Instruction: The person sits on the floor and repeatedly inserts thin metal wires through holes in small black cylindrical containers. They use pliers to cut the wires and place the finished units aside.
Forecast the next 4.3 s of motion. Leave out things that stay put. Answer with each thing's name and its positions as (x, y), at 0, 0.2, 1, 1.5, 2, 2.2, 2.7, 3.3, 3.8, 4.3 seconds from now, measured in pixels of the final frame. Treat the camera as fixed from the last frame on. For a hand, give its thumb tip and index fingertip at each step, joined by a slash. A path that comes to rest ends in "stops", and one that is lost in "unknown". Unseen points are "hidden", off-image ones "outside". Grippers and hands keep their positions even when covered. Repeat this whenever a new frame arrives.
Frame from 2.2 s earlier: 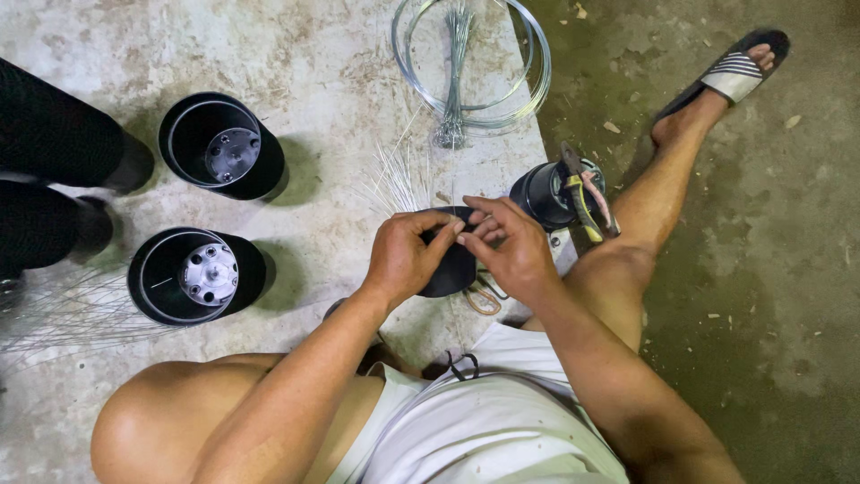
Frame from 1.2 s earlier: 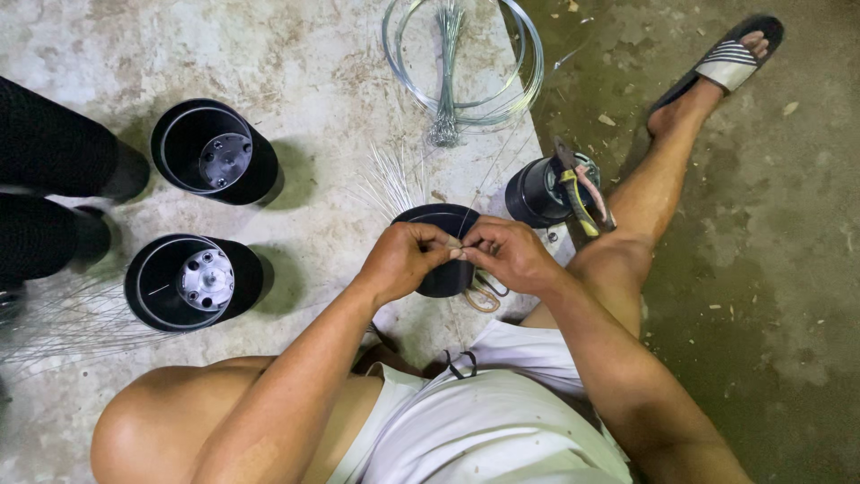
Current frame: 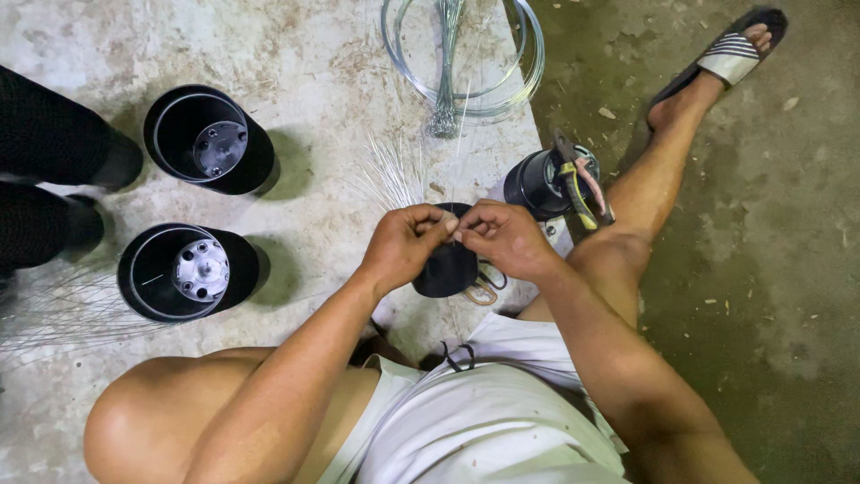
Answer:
small black plastic pot: (446, 253) (445, 252) (434, 269) (432, 269) (430, 257) (438, 260) (430, 265) (415, 253) (405, 252) (406, 253)
thin metal wire hanger: (458, 151) (452, 160) (452, 165) (458, 160) (468, 167) (466, 160) (476, 149) (409, 109) (372, 108) (367, 102)
left hand: (453, 227)/(455, 227) (446, 218)/(448, 224) (450, 223)/(446, 222) (449, 223)/(444, 221) (452, 225)/(447, 224) (445, 213)/(439, 215) (431, 198)/(429, 203) (346, 167)/(369, 184) (322, 165)/(357, 180) (317, 166)/(353, 181)
right hand: (460, 236)/(461, 233) (458, 239)/(457, 235) (446, 245)/(452, 243) (451, 264)/(452, 257) (453, 249)/(456, 243) (474, 205)/(486, 199) (478, 199)/(483, 198) (546, 173)/(542, 160) (514, 199)/(515, 193) (476, 217)/(470, 208)

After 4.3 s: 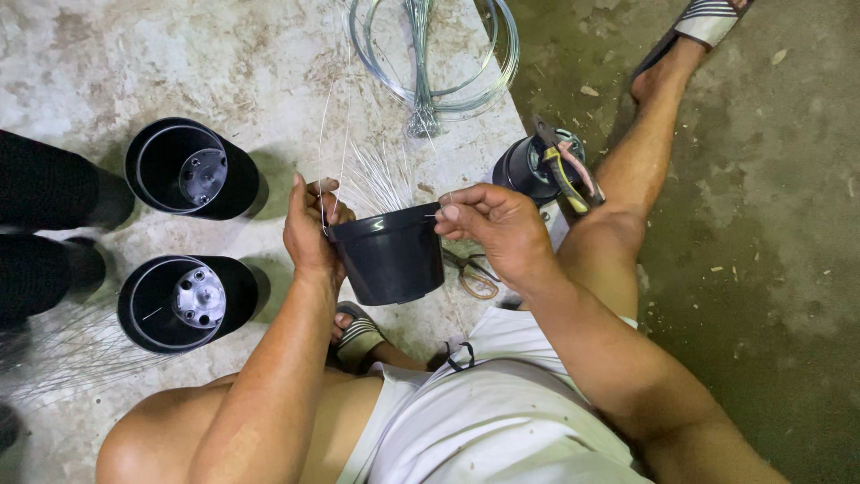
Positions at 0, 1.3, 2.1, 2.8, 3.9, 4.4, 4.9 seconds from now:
small black plastic pot: (388, 254) (398, 253) (410, 219) (431, 207) (426, 238) (423, 248) (410, 266)
thin metal wire hanger: (331, 108) (333, 101) (402, 109) (390, 119) (391, 137) (358, 143) (379, 152)
left hand: (292, 177)/(331, 187) (300, 176)/(336, 191) (323, 169)/(327, 162) (444, 244)/(443, 233) (444, 233)/(435, 221) (424, 214)/(427, 226) (426, 219)/(422, 223)
right hand: (454, 211)/(448, 203) (450, 212)/(446, 205) (443, 247)/(456, 237) (454, 240)/(462, 228) (447, 229)/(446, 227) (442, 235)/(441, 234) (431, 242)/(438, 237)

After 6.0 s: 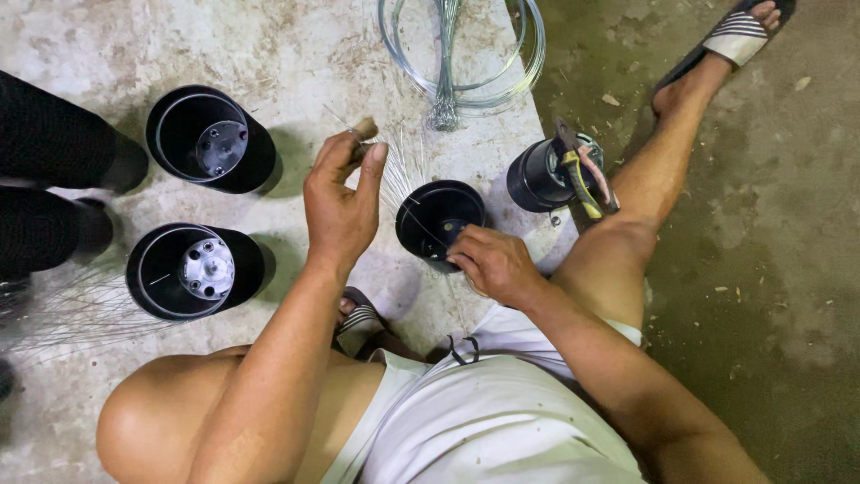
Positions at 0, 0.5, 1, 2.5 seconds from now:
small black plastic pot: (441, 225) (440, 222) (413, 238) (178, 265)
thin metal wire hanger: (392, 186) (393, 187) (402, 195) (34, 315)
left hand: (381, 147)/(369, 125) (372, 149)/(383, 144) (401, 161)/(412, 155) outside
right hand: (453, 259)/(455, 253) (454, 257)/(456, 252) (441, 278)/(434, 252) (246, 285)/(231, 280)

